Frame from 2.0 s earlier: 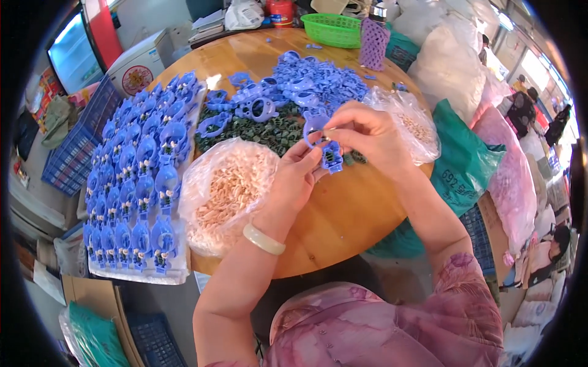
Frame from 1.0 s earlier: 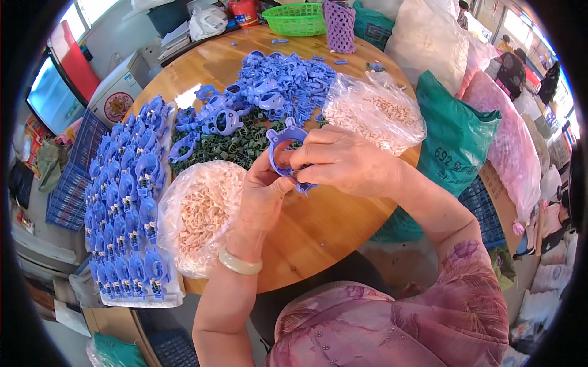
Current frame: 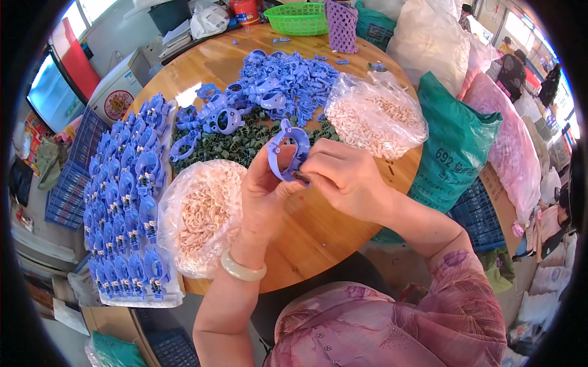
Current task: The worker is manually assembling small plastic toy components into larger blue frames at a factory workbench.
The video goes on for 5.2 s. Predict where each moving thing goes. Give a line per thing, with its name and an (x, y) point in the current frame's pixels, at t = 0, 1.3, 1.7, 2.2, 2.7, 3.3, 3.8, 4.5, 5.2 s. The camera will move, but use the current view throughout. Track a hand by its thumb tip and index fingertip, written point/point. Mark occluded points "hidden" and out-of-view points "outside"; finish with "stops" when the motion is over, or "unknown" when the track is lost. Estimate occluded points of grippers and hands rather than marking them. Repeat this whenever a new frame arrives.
blue bear-shaped plastic frame: (288, 156) (284, 151) (287, 152) (283, 148) (290, 150) (292, 151) (289, 150) (297, 151) (313, 144)
small beige plastic piece: (299, 176) (287, 170) (291, 170) (289, 164) (295, 167) (299, 169) (298, 168) (299, 169) hidden
small beige plastic piece: hidden hidden (364, 119) (320, 150) (308, 155) (305, 154) (304, 155) (310, 159) hidden
left hand: (305, 183)/(286, 138) (287, 176)/(283, 135) (286, 170)/(285, 139) (284, 165)/(280, 135) (295, 170)/(281, 137) (302, 177)/(280, 138) (301, 176)/(277, 136) (295, 171)/(289, 140) (318, 189)/(316, 155)
right hand: (309, 178)/(314, 176) (384, 107)/(380, 100) (373, 121)/(362, 111) (330, 147)/(318, 143) (315, 156)/(321, 154) (308, 158)/(319, 156) (315, 160)/(317, 156) (318, 154)/(326, 151) (332, 133)/(323, 129)

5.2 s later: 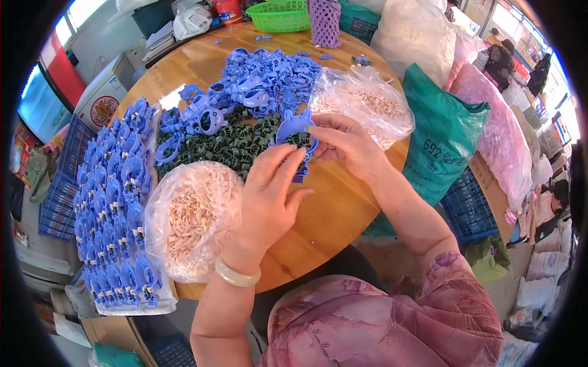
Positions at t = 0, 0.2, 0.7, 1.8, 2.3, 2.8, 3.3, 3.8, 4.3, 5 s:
blue bear-shaped plastic frame: (296, 140) (295, 139) (301, 161) (241, 136) (268, 145) (281, 157) (286, 163) (287, 166) (286, 169) (231, 141)
small blue plastic limb: hidden hidden hidden (278, 148) (296, 122) (278, 141) (277, 148) (275, 155) (277, 156) (218, 134)
left hand: (303, 186)/(299, 151) (302, 187)/(308, 158) (277, 165)/(277, 144) (219, 152)/(214, 132) (244, 159)/(241, 137) (255, 161)/(256, 144) (259, 166)/(262, 148) (261, 167)/(263, 149) (262, 167)/(262, 150) (210, 154)/(207, 140)
right hand: (315, 128)/(306, 125) (313, 132)/(305, 127) (307, 153)/(318, 147) (282, 155)/(276, 142) (293, 131)/(285, 120) (284, 145)/(278, 136) (286, 151)/(275, 143) (286, 154)/(277, 145) (286, 158)/(278, 149) (283, 112)/(281, 105)

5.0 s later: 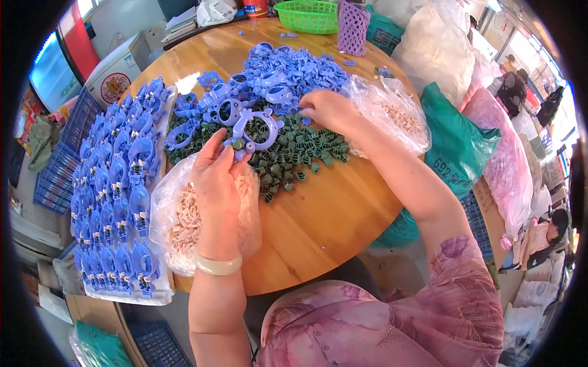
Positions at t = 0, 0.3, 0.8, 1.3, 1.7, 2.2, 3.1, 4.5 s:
blue bear-shaped plastic frame: (253, 134) (260, 134) (267, 136) (273, 138) (287, 147) (289, 146) stops
small blue plastic limb: (241, 125) (248, 126) (255, 128) (261, 130) (276, 139) (280, 138) (287, 139) (287, 138)
small blue plastic limb: (306, 120) (308, 114) (324, 179) (329, 180) (327, 159) (305, 157) (293, 163) (299, 163)
left hand: (230, 145)/(227, 130) (233, 145)/(231, 130) (242, 145)/(240, 129) (247, 148)/(247, 132) (261, 152)/(260, 136) (266, 152)/(262, 135) stops
right hand: (305, 113)/(304, 105) (312, 123)/(311, 110) (326, 185)/(325, 172) (334, 188)/(328, 174) (330, 169)/(320, 151) (311, 163)/(303, 148) (310, 170)/(302, 161) (323, 135)/(324, 119)

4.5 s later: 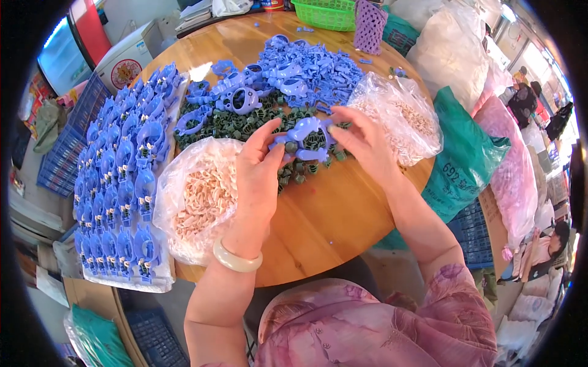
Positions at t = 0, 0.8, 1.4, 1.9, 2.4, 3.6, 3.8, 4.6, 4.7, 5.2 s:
blue bear-shaped plastic frame: (306, 140) (318, 157) (93, 167) (89, 180) (93, 179) hidden hidden hidden hidden hidden
blue bear-shaped plastic frame: (242, 100) (242, 100) (242, 100) (242, 100) (242, 100) (291, 97) (324, 141) (308, 135) stops
small blue plastic limb: (311, 155) (323, 174) hidden hidden hidden hidden hidden hidden hidden hidden
small dark green plastic piece: hidden hidden hidden hidden hidden hidden hidden hidden (344, 155) (346, 169)
left hand: (281, 144)/(278, 121) (292, 170)/(295, 139) (89, 188)/(76, 170) (90, 189)/(78, 182) (98, 190)/(84, 184) (294, 97)/(286, 78) (307, 124)/(316, 120) (278, 125)/(304, 121) (271, 125)/(298, 120) (274, 126)/(303, 125)
right hand: (338, 129)/(339, 113) (347, 157)/(342, 138) (339, 154)/(333, 138) (335, 154)/(330, 143) (335, 157)/(330, 147) (334, 141)/(332, 128) (329, 145)/(327, 127) (345, 131)/(341, 118) (350, 136)/(346, 129) (352, 174)/(353, 169)

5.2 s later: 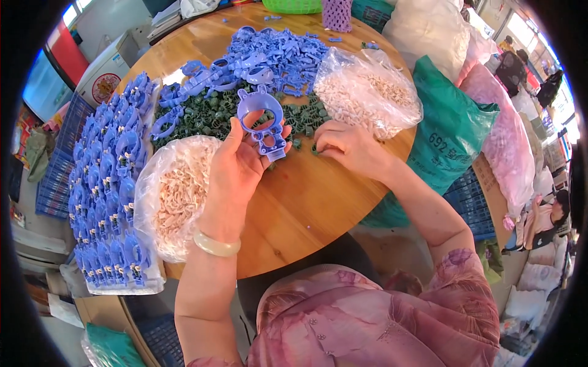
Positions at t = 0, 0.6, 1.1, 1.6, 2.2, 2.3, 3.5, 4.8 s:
blue bear-shaped plastic frame: (263, 122) (263, 122) (270, 122) (275, 121) (276, 122) (277, 121) (273, 121) (283, 135)
small dark green plastic piece: (315, 150) (315, 149) (317, 146) (283, 142) (284, 148) (284, 148) (284, 136) (299, 154)
left hand: (232, 118)/(264, 111) (232, 119)/(263, 112) (243, 122)/(268, 111) (254, 128)/(273, 111) (256, 128)/(277, 114) (256, 128)/(278, 115) (265, 130)/(272, 118) (301, 163)/(282, 110)
right hand: (325, 154)/(325, 149) (324, 156)/(323, 144) (319, 150)/(321, 146) (296, 148)/(298, 142) (298, 161)/(292, 148) (296, 162)/(293, 148) (208, 195)/(198, 190) (312, 149)/(304, 132)

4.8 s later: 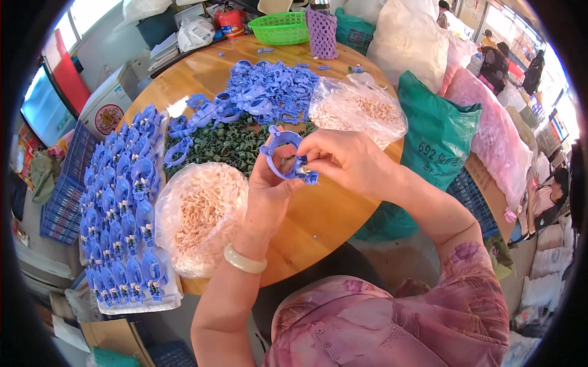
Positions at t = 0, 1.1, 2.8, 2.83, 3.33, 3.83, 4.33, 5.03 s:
blue bear-shaped plastic frame: (288, 157) (285, 158) (291, 145) (291, 142) (274, 146) stops
small dark green plastic piece: (302, 172) hidden hidden hidden hidden (288, 160) (287, 165) (291, 163)
small beige plastic piece: (303, 167) (301, 174) hidden hidden hidden (278, 159) (278, 163) (284, 163)
small beige plastic piece: hidden hidden hidden hidden hidden hidden (363, 105) (335, 141)
left hand: (304, 179)/(284, 136) (304, 184)/(282, 146) (303, 154)/(299, 139) (300, 153)/(296, 139) (285, 154)/(283, 141) (270, 163)/(272, 142) (271, 167)/(273, 144) (275, 167)/(277, 142)
right hand: (312, 166)/(305, 153) (310, 176)/(310, 165) outside outside outside (371, 116)/(368, 114) (367, 110)/(366, 108) (340, 135)/(333, 129)

